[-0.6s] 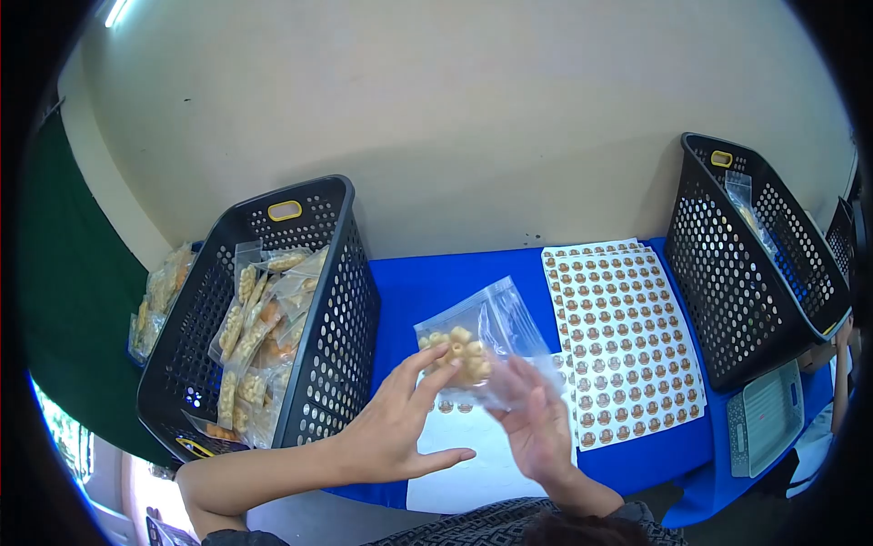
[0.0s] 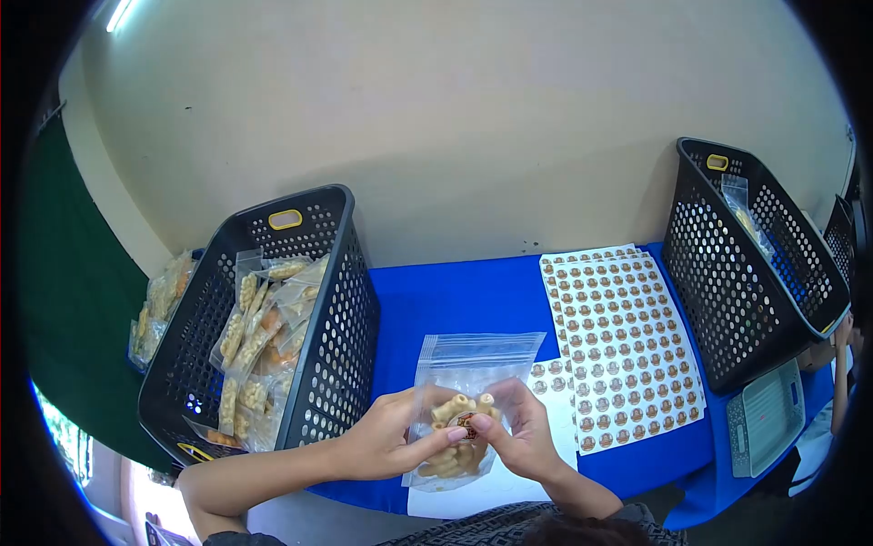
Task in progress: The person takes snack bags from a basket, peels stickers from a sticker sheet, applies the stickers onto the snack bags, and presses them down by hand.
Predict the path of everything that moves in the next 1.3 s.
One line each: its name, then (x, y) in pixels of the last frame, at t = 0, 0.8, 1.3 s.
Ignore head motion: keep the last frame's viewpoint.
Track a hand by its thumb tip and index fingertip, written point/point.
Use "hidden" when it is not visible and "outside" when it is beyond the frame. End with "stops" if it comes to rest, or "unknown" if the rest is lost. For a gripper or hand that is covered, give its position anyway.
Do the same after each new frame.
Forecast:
clear zip bag of snacks: (464, 407) (442, 382) (505, 334)
round brown sticker: (467, 426) (439, 402) (504, 357)
left hand: (460, 438)/(459, 402) (433, 405)/(428, 377) (439, 403)/(439, 355)
right hand: (474, 420)/(486, 396) (510, 446)/(497, 419) (566, 416)/(551, 395)

